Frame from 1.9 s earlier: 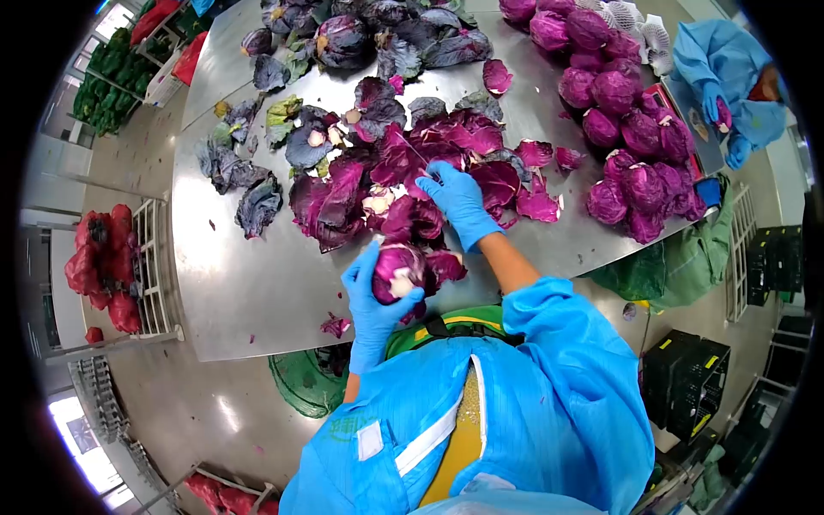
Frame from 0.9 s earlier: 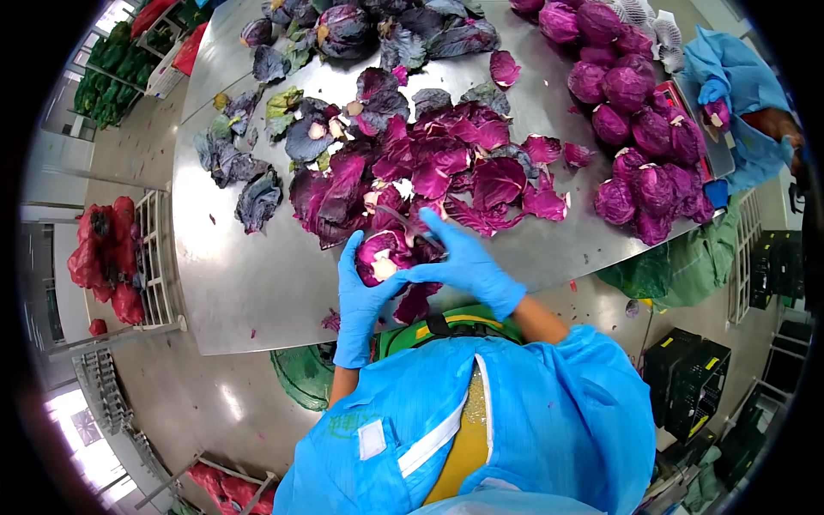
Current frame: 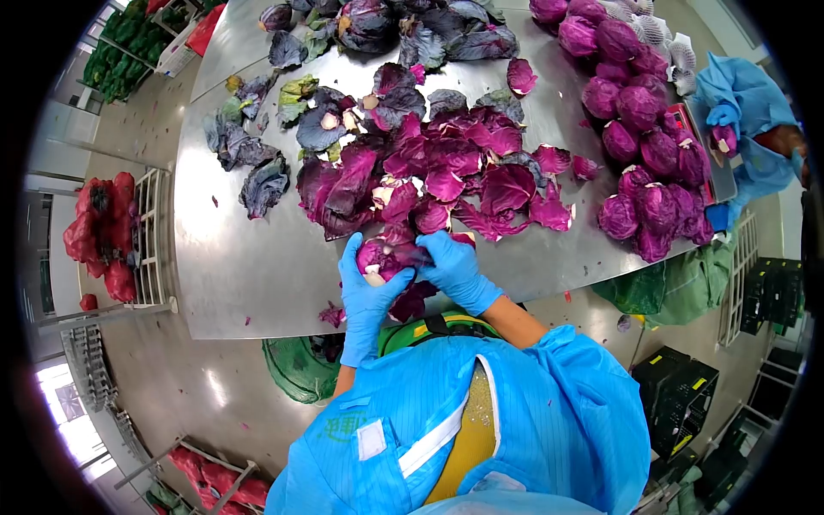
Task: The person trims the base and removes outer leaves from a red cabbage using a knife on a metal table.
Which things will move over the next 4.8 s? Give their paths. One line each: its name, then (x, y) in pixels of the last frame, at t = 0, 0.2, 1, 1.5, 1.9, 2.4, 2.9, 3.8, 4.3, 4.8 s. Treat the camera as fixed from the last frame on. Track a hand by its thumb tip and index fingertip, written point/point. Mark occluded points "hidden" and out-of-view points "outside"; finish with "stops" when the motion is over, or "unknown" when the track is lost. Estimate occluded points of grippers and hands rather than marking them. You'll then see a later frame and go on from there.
red cabbage head: (384, 259) (372, 271) (404, 243) (392, 242) (399, 246) (407, 244) (407, 239) (403, 271) (414, 253) (411, 245)
curved-blade knife: (409, 247) (470, 172) (436, 210) (397, 213) (443, 191) (419, 232) (417, 225) (508, 155) (441, 209) (442, 234)
left hand: (406, 272)/(356, 239) (382, 284)/(341, 249) (429, 267)/(369, 221) (402, 275)/(350, 215) (422, 274)/(370, 220) (434, 271)/(377, 215) (432, 266)/(383, 209) (414, 294)/(387, 236) (428, 276)/(399, 219) (428, 267)/(399, 219)
right hand: (418, 258)/(423, 240) (460, 195)/(467, 197) (449, 223)/(452, 213) (396, 250)/(401, 206) (438, 216)/(435, 210) (436, 250)/(445, 252) (436, 242)/(446, 240) (469, 175)/(471, 169) (435, 252)/(427, 224) (431, 239)/(418, 217)

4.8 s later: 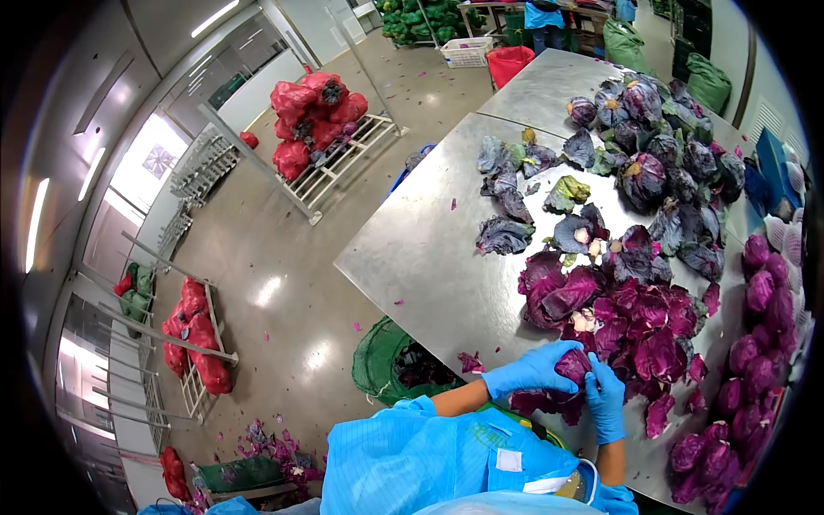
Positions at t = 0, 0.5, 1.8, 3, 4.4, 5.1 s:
red cabbage head: (573, 368) (554, 364) (573, 357) (557, 359) (578, 356) (573, 366)
curved-blade knife: (596, 377) (620, 368) (595, 358) (631, 346) (593, 363) (596, 349)
left hand: (573, 391)/(580, 345) (558, 381)/(554, 340) (573, 369)/(573, 327) (555, 371)/(548, 329) (581, 385)/(581, 327) (568, 393)/(569, 338)
right hand: (587, 375)/(593, 354) (601, 375)/(620, 355) (583, 369)/(598, 351) (624, 364)/(637, 354) (584, 364)/(595, 350) (576, 375)/(603, 353)

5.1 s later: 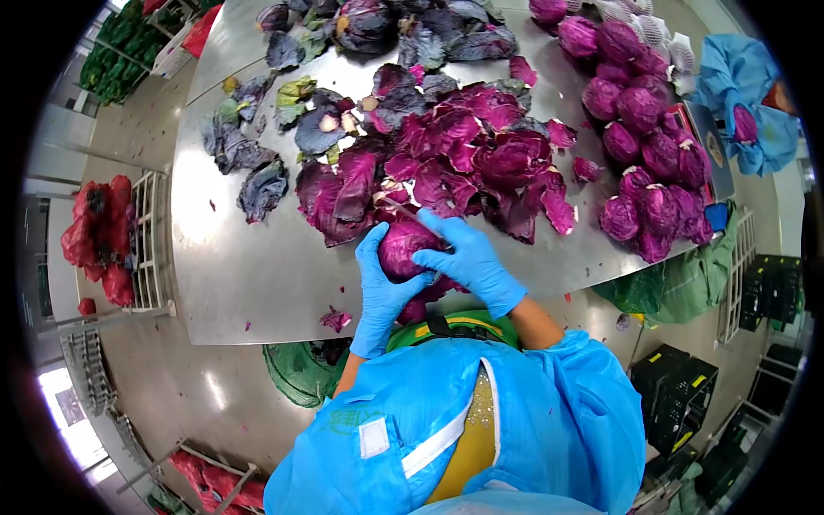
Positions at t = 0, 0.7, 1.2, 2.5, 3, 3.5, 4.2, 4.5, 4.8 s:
red cabbage head: (408, 250) (385, 256) (369, 261) (395, 252) (378, 272) (386, 270) (398, 248) (402, 245) (405, 246)
curved-blade knife: (415, 216) (441, 226) (412, 230) (412, 232) (404, 263) (477, 192) (409, 245) (407, 236) (409, 237)
left hand: (431, 275)/(381, 228) (401, 285)/(360, 225) (387, 278)/(342, 239) (420, 269)/(366, 229) (394, 277)/(360, 260) (400, 290)/(347, 240) (413, 268)/(376, 227) (417, 264)/(378, 218) (425, 264)/(379, 221)
right hand: (418, 257)/(427, 212) (440, 247)/(440, 233) (417, 253)/(406, 246) (421, 242)/(432, 242) (391, 269)/(389, 252) (469, 225)/(466, 215) (424, 256)/(432, 255) (426, 251)/(435, 250) (434, 253)/(441, 249)

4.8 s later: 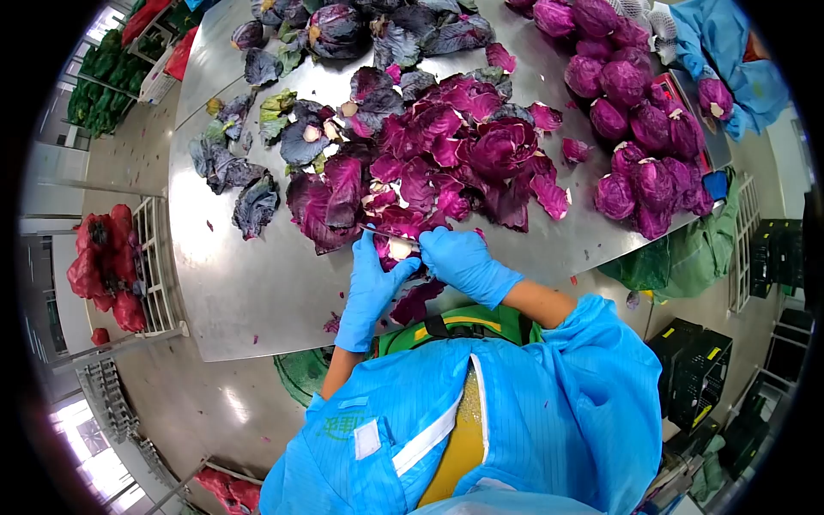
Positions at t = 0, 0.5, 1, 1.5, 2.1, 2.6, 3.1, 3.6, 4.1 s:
red cabbage head: (397, 247) (401, 251) (388, 261) (403, 250) (395, 235) (396, 249) (395, 243) (400, 242) (404, 229)
curved-blade knife: (399, 238) (415, 210) (382, 232) (475, 141) (417, 214) (440, 169) (412, 223) (410, 194) (408, 165)
left hand: (417, 263)/(369, 225) (421, 267)/(368, 229) (406, 273)/(372, 235) (421, 282)/(381, 226) (411, 251)/(373, 214) (411, 267)/(374, 226) (405, 253)/(375, 214) (409, 269)/(379, 219) (420, 263)/(384, 197)
right hand: (425, 251)/(432, 246) (421, 238)/(429, 237) (398, 254)/(392, 238) (444, 178)/(434, 175) (411, 245)/(402, 208) (435, 201)/(430, 190) (410, 235)/(401, 210) (424, 235)/(407, 177) (410, 192)/(414, 190)

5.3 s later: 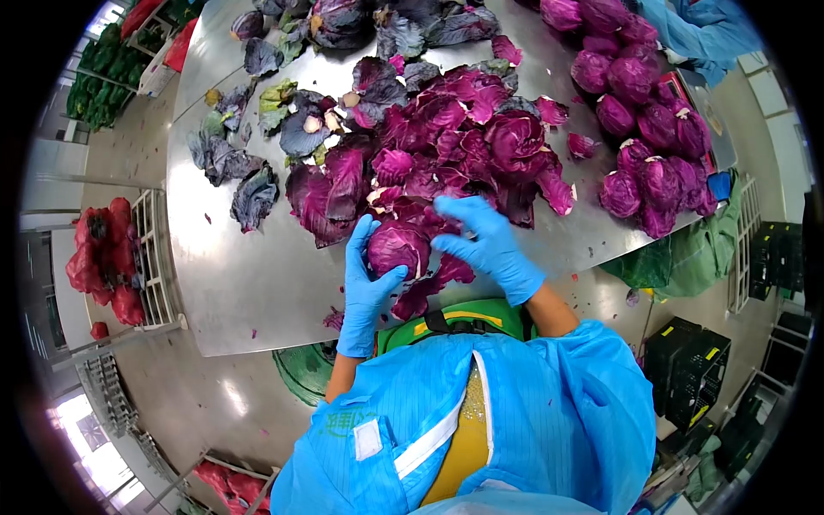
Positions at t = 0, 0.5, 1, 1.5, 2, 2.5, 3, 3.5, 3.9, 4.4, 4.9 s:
red cabbage head: (397, 251) (404, 245) (393, 243) (395, 240) (392, 241) (396, 250) (398, 259) (393, 274) (400, 256) (380, 271) (394, 255)
curved-blade knife: hidden hidden (416, 224) (405, 238) (417, 231) (454, 179) (406, 214) (433, 199) (390, 236) (430, 232) (397, 248)
left hand: (408, 271)/(370, 221) (418, 270)/(389, 216) (403, 258)/(367, 221) (399, 250)/(362, 222) (401, 250)/(361, 224) (409, 267)/(365, 230) (420, 271)/(365, 230) (411, 296)/(371, 239) (415, 282)/(380, 216) (396, 294)/(361, 242) (418, 276)/(372, 229)
right hand: (437, 243)/(439, 202) (424, 223)/(413, 200) (410, 248)/(416, 216) (431, 240)/(426, 212) (416, 245)/(419, 213) (466, 204)/(470, 180) (413, 256)/(409, 229) (422, 216)/(425, 185) (413, 252)/(410, 228) (417, 265)/(418, 218) (414, 256)/(414, 228)

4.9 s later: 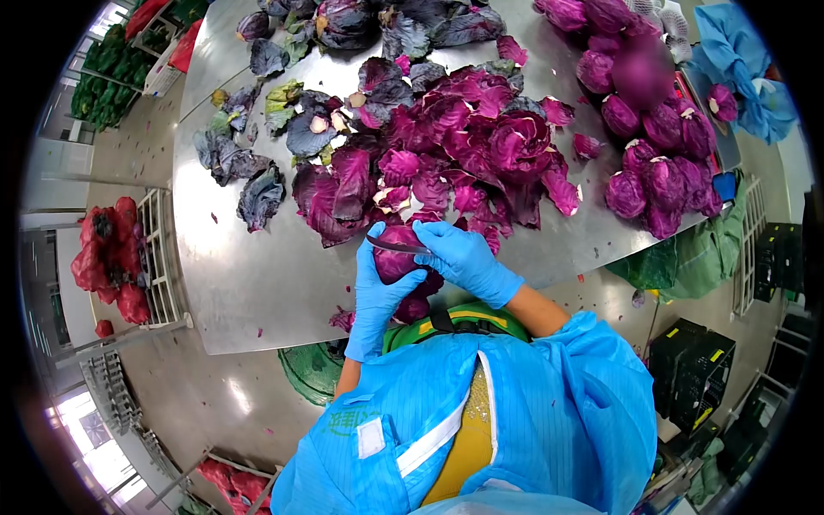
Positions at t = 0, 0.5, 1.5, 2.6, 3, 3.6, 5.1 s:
red cabbage head: (400, 255) (383, 255) (388, 253) (404, 267) (365, 256) (371, 254) (390, 261)
curved-blade knife: (403, 247) (404, 244) (406, 237) (414, 212) (484, 172) (376, 236) (390, 248)
left hand: (424, 275)/(379, 228) (383, 266)/(357, 232) (400, 263)/(356, 232) (424, 292)/(373, 232) (333, 269)/(344, 239) (354, 255)/(352, 225) (417, 279)/(362, 222)
right hand: (420, 256)/(420, 228) (415, 262)/(421, 208) (429, 248)/(430, 225) (415, 263)/(403, 216) (470, 204)/(471, 206) (395, 265)/(381, 225) (403, 294)/(381, 220)

